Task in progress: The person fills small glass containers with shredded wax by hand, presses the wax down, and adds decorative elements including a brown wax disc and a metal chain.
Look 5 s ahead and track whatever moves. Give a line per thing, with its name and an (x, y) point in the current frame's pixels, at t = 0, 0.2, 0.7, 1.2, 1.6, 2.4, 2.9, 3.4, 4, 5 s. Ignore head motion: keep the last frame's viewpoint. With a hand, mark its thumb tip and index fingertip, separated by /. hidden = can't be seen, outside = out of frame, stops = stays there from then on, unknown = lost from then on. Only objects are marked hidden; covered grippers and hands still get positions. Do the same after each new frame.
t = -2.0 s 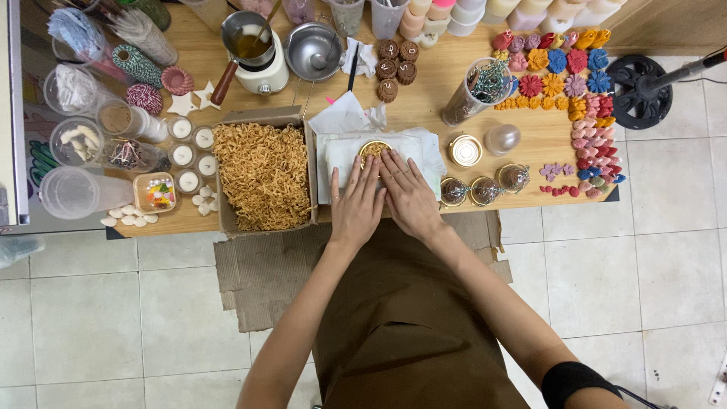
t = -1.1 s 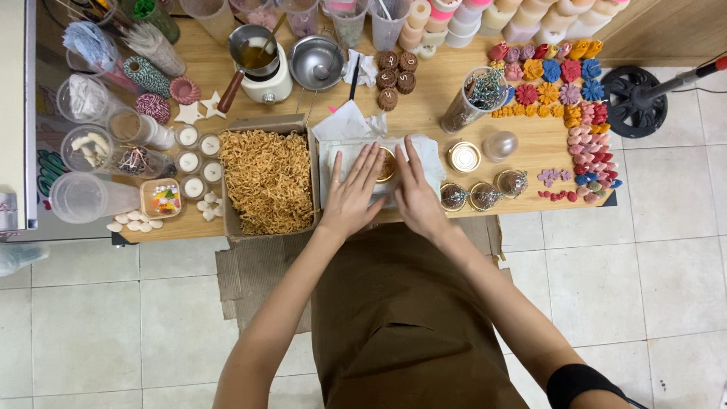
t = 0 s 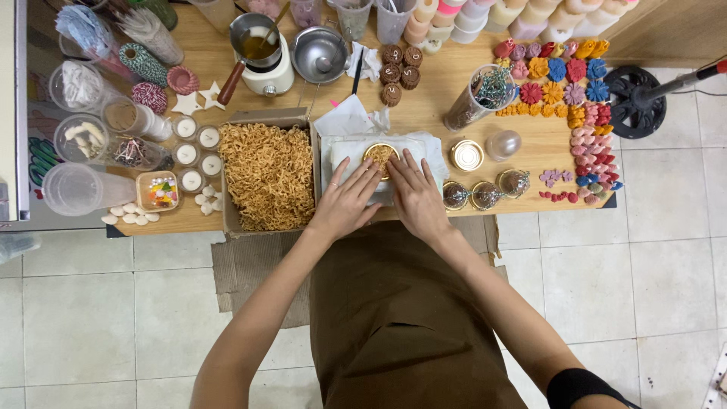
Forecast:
clump of tan crinkled shreds: hidden hidden hidden hidden hidden (261, 165) (249, 62) (282, 122) (345, 164) hidden
left hand: (379, 205)/(379, 169) (377, 205)/(375, 174) (378, 199)/(375, 170) (362, 206)/(356, 184) (315, 244)/(305, 234) (272, 180)/(269, 168) (269, 198)/(261, 176) (246, 164)/(242, 133) (326, 158)/(350, 115) (368, 170)/(382, 133)
right hand: (398, 192)/(391, 162) (396, 190)/(387, 152) (406, 181)/(393, 146) (384, 193)/(378, 175) (292, 211)/(271, 184) (267, 159)/(255, 152) (271, 39)/(263, 20) (303, 104)/(292, 91) (336, 195)/(320, 169) (376, 208)/(368, 158)

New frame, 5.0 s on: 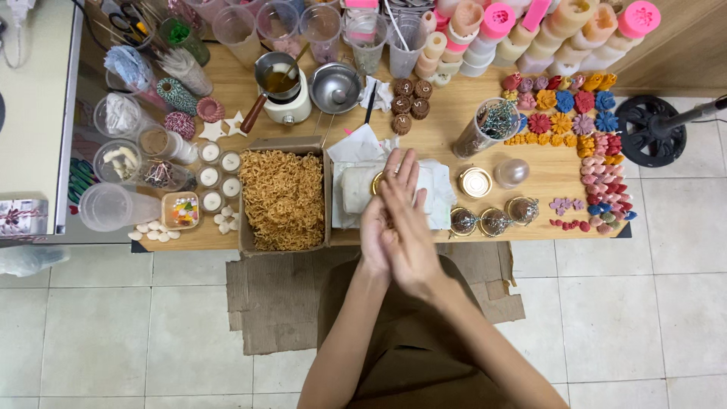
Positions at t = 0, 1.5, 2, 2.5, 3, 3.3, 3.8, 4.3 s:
clump of tan crinkled shreds: hidden hidden hidden (397, 221) (415, 203) (408, 221) (403, 218) (399, 220)
left hand: (386, 190)/(399, 156) (386, 200)/(435, 187) (385, 193)/(435, 178) (386, 192)/(419, 182) (400, 211)/(401, 200) (401, 221)/(404, 214) (398, 223)/(399, 216) (401, 226)/(396, 212)
right hand: (393, 225)/(386, 179) (364, 252)/(356, 208) (356, 252)/(350, 204) (416, 212)/(411, 189) (417, 216)/(421, 202) (413, 234)/(411, 222) (414, 223)/(409, 218) (409, 225)/(411, 209)

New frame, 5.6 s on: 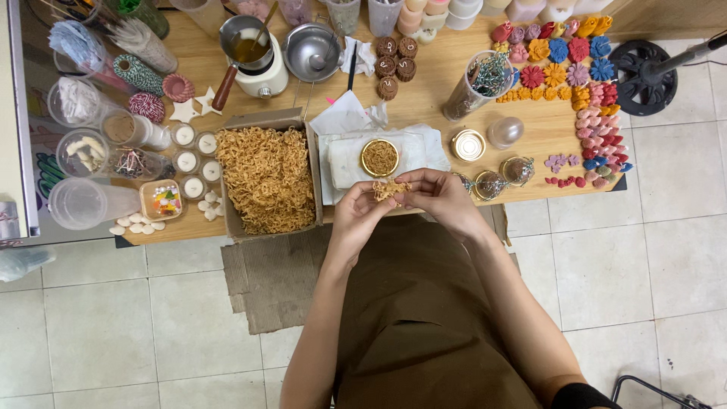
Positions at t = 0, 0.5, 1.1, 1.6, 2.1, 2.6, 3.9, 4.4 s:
clump of tan crinkled shreds: (387, 189) (395, 190) (388, 154) (385, 154) (385, 158) hidden hidden hidden
left hand: (392, 199)/(386, 187) (392, 201)/(387, 188) (363, 182)/(352, 168) (362, 182)/(359, 174) (391, 191)/(380, 151) (385, 190)/(378, 150) (382, 196)/(372, 155) (378, 191)/(358, 158)
right hand: (404, 196)/(397, 182) (403, 198)/(397, 187) (395, 164)/(396, 149) (389, 158)/(398, 141) (397, 159)/(390, 145) (397, 182)/(387, 151) (382, 178)/(381, 142) (387, 99)/(408, 87)

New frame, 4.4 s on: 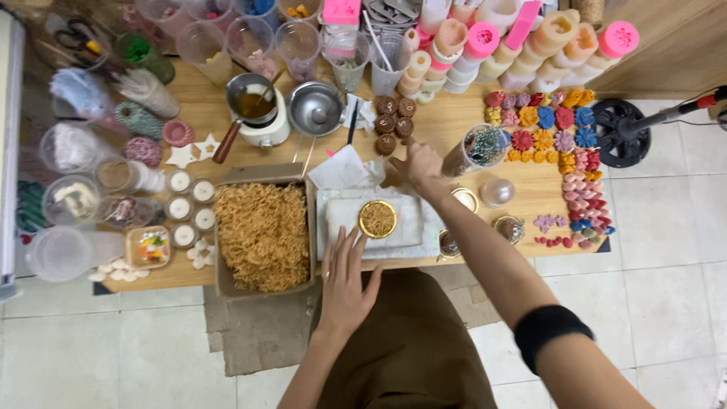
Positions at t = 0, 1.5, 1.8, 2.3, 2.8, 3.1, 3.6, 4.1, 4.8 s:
brown swirled candle: (385, 144) (377, 221) (380, 216) (382, 217) (381, 208) stops
left hand: (379, 267)/(360, 234) (371, 294)/(356, 267) (365, 303)/(353, 274) (363, 311)/(347, 283) (257, 311)/(252, 299) (147, 257)/(149, 257) (112, 179)/(99, 181) (105, 171)/(98, 172) (342, 279)/(344, 272)
right hand: (388, 159)/(408, 146) (387, 242)/(380, 206) (390, 243)/(382, 204) (388, 244)/(383, 211) (377, 249)/(383, 240) (365, 239)/(353, 226) (371, 211)/(364, 200) (363, 201)/(355, 188) (377, 271)/(371, 258)

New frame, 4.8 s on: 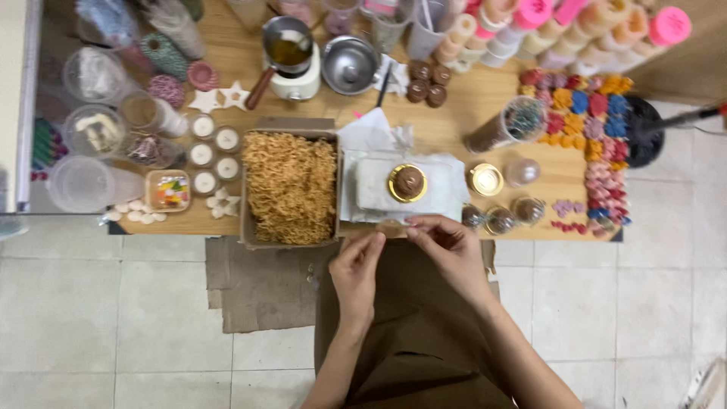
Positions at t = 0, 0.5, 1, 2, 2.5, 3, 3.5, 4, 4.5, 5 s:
thin brown disc: (391, 228) (430, 253) (423, 210) hidden hidden hidden hidden hidden hidden hidden
stack of clear plastic domes: (521, 173) (521, 173) (521, 173) (521, 173) (521, 173) (521, 173) (526, 183) (536, 229) (505, 277) (473, 265)
left hand: (381, 238)/(382, 231) (425, 259)/(423, 251) (386, 250)/(388, 244) (408, 234)/(425, 201) (402, 234)/(424, 202) (411, 231)/(418, 197) (428, 238)/(425, 208) (510, 277)/(502, 207) (501, 311)/(519, 265) (473, 299)/(469, 248)
right hand: (416, 236)/(411, 223) (446, 260)/(445, 254) (433, 216)/(437, 213) (432, 214)/(434, 208) (472, 206)/(474, 198) (514, 184)/(530, 172) (517, 187)/(544, 166) (527, 254)/(535, 203) (501, 306)/(501, 242) (529, 285)/(536, 227)

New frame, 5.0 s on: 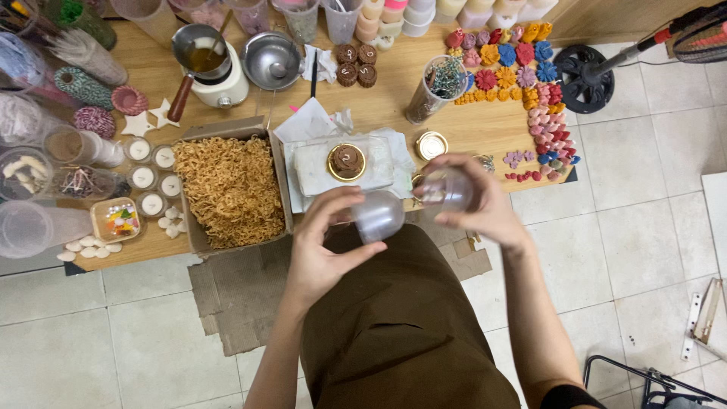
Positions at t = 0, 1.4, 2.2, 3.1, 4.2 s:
stack of clear plastic domes: (378, 216) (461, 162) (459, 135) stops
single clear plastic dome: (445, 190) (381, 219) (355, 227) (330, 147) (337, 163)
left hand: (381, 247)/(362, 198) (390, 213)/(373, 198) (365, 224)/(355, 211) (310, 233)/(308, 224) (323, 230)/(305, 212)
right hand: (435, 220)/(431, 164) (450, 181)/(466, 132) (463, 137)/(489, 99) (318, 161)/(320, 119) (344, 175)/(348, 139)

